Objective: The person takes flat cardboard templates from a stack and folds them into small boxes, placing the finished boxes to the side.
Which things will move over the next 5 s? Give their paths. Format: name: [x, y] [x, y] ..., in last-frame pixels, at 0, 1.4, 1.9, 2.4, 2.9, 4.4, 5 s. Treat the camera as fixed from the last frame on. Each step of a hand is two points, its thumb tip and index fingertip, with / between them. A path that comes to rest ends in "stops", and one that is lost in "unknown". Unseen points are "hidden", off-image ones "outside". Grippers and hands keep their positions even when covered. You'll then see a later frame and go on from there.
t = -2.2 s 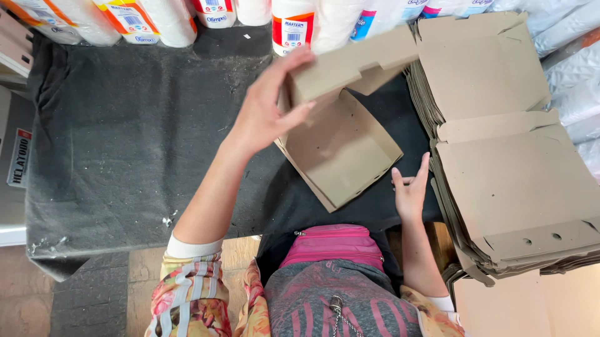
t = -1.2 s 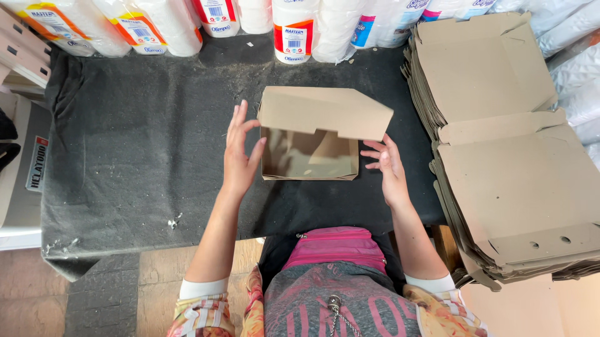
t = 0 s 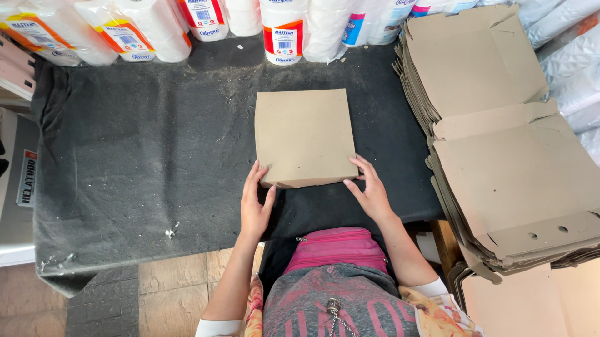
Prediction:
brown cardboard box: [305, 138] [104, 126] [93, 113] [92, 110] [93, 111] hidden [101, 109]
left hand: [273, 188]/[267, 168] [125, 170]/[137, 177] [122, 130]/[133, 143] [126, 135]/[125, 159] [134, 133]/[136, 138] [363, 168]/[369, 160] [364, 169]/[369, 162]
right hand: [346, 181]/[351, 159] [314, 176]/[323, 144] [317, 172]/[323, 143] [317, 171]/[322, 145] [318, 172]/[320, 149] [469, 215]/[484, 202] [526, 197]/[520, 187]

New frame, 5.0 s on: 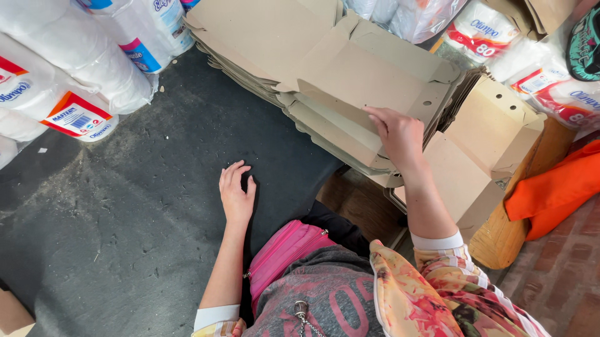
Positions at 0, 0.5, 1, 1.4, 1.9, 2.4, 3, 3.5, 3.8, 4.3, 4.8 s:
brown cardboard box template: [319, 58] [316, 64] [294, 123] [259, 119] [169, 119] [142, 133] [146, 140] stops
left hand: [251, 177]/[249, 169] [236, 158]/[231, 152] [200, 140]/[189, 135] [151, 130]/[138, 124] outside outside [208, 226]/[200, 226] [231, 234]/[226, 229] [221, 215]/[213, 215] [214, 215]/[209, 212] [212, 216]/[209, 213]
right hand: [372, 116]/[364, 110] [392, 136]/[380, 131] [370, 197]/[358, 171] [378, 107]/[383, 86] [292, 108]/[294, 111] [251, 163]/[251, 165] [248, 160]/[247, 152] [266, 158]/[257, 154] [266, 171]/[257, 165] [248, 170]/[250, 168] [233, 183]/[233, 182]

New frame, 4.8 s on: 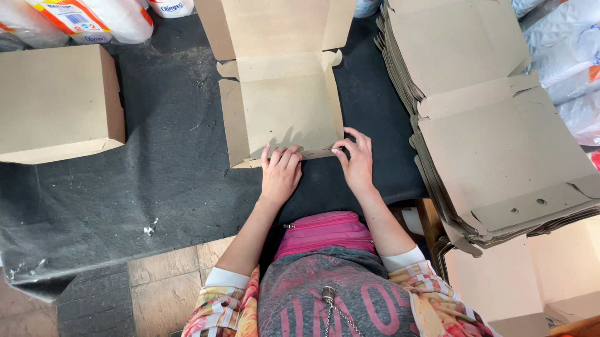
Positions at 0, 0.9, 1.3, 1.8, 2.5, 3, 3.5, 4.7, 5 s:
brown cardboard box template: [280, 71] [277, 70] [277, 69] [277, 68] [284, 74] [275, 94] [322, 90] [319, 86] [316, 85]
left hand: [298, 163]/[299, 159] [237, 169]/[232, 165] [236, 167]/[232, 168] [259, 161]/[256, 161] [280, 169]/[279, 165] [243, 173]/[236, 170] [260, 158]/[266, 158] [276, 156]/[274, 154] [276, 156]/[274, 155]
right hand: [334, 149]/[336, 148] [268, 163]/[271, 158] [271, 154]/[272, 156] [273, 158]/[274, 154] [343, 132]/[347, 116] [332, 100]/[338, 98] [390, 129]/[380, 132] [326, 126]/[324, 128] [314, 126]/[321, 129]

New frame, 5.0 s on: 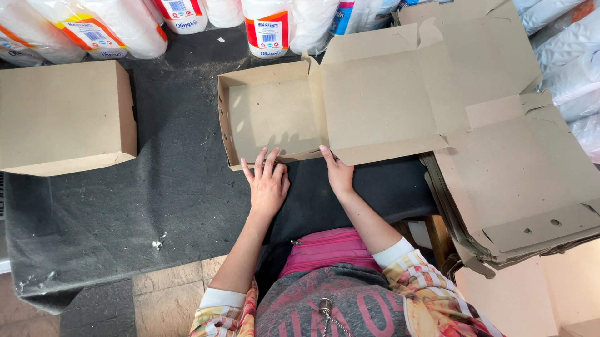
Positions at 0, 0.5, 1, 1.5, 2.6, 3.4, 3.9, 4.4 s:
brown cardboard box template: [325, 105] [324, 104] [324, 104] [304, 117] [258, 126] [256, 126] [257, 125] [266, 138]
left hand: [284, 174]/[283, 173] [284, 174]/[283, 173] [285, 175]/[283, 173] [256, 185]/[253, 170] [298, 174]/[296, 162] [300, 176]/[298, 164] [300, 177]/[300, 163] [325, 197]/[312, 195]
right hand: [323, 144]/[330, 147] [315, 147]/[329, 138] [316, 144]/[327, 146] [332, 162]/[348, 150] [373, 163]/[383, 153] [356, 161]/[359, 161] [375, 161]/[382, 162] [350, 168]/[361, 158]

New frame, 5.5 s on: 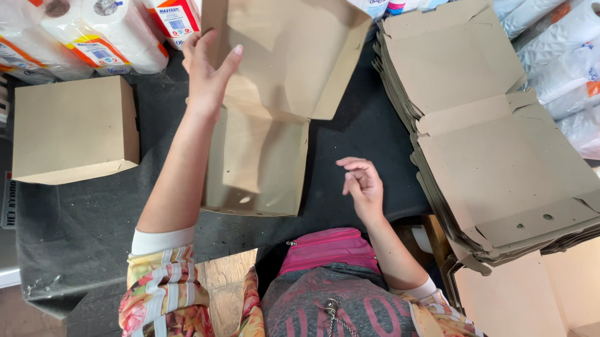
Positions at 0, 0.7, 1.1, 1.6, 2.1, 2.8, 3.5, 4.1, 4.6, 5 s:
brown cardboard box template: [267, 108] [208, 92] [221, 117] [258, 124] [262, 125] [264, 125] [266, 122] [301, 120] stops
left hand: [239, 49]/[216, 30] [101, 97]/[122, 82] [151, 178]/[162, 147] [202, 191]/[206, 174] [274, 183]/[276, 159] [280, 163]/[274, 163] [291, 184]/[282, 162] [251, 188]/[254, 184] [252, 182]/[251, 175] [224, 186]/[214, 182]
right hand: [347, 173]/[347, 171] [277, 216]/[272, 178] [308, 180]/[312, 155] [343, 151]/[342, 151] [345, 151]/[345, 150] [345, 152]/[345, 151] [347, 150]/[346, 150] [386, 147]/[386, 145] [294, 182]/[295, 174] [298, 176]/[295, 164]

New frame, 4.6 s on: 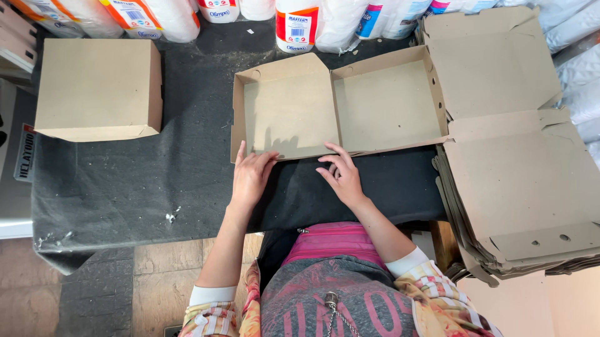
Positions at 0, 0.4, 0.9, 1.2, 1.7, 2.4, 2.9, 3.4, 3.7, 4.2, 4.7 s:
brown cardboard box template: [336, 107] [336, 105] [334, 104] [333, 103] [334, 103] [342, 105] [316, 109] [359, 104] [341, 106] [325, 109] [321, 109]
left hand: [276, 162]/[276, 155] [247, 163]/[238, 157] [224, 161]/[221, 162] [219, 161]/[218, 162] [244, 156]/[239, 157] [242, 152]/[232, 146] [198, 120]/[186, 118] [325, 95]/[322, 34] [293, 128]/[322, 90] [290, 161]/[269, 120] [290, 159]/[280, 133]
right hand: [318, 167]/[320, 159] [322, 162]/[321, 150] [322, 163]/[317, 144] [322, 163]/[319, 141] [321, 166]/[318, 142] [328, 162]/[329, 140] [348, 179]/[340, 170] [396, 170]/[403, 156] [397, 174]/[408, 159] [366, 163]/[386, 137] [359, 169]/[371, 144]

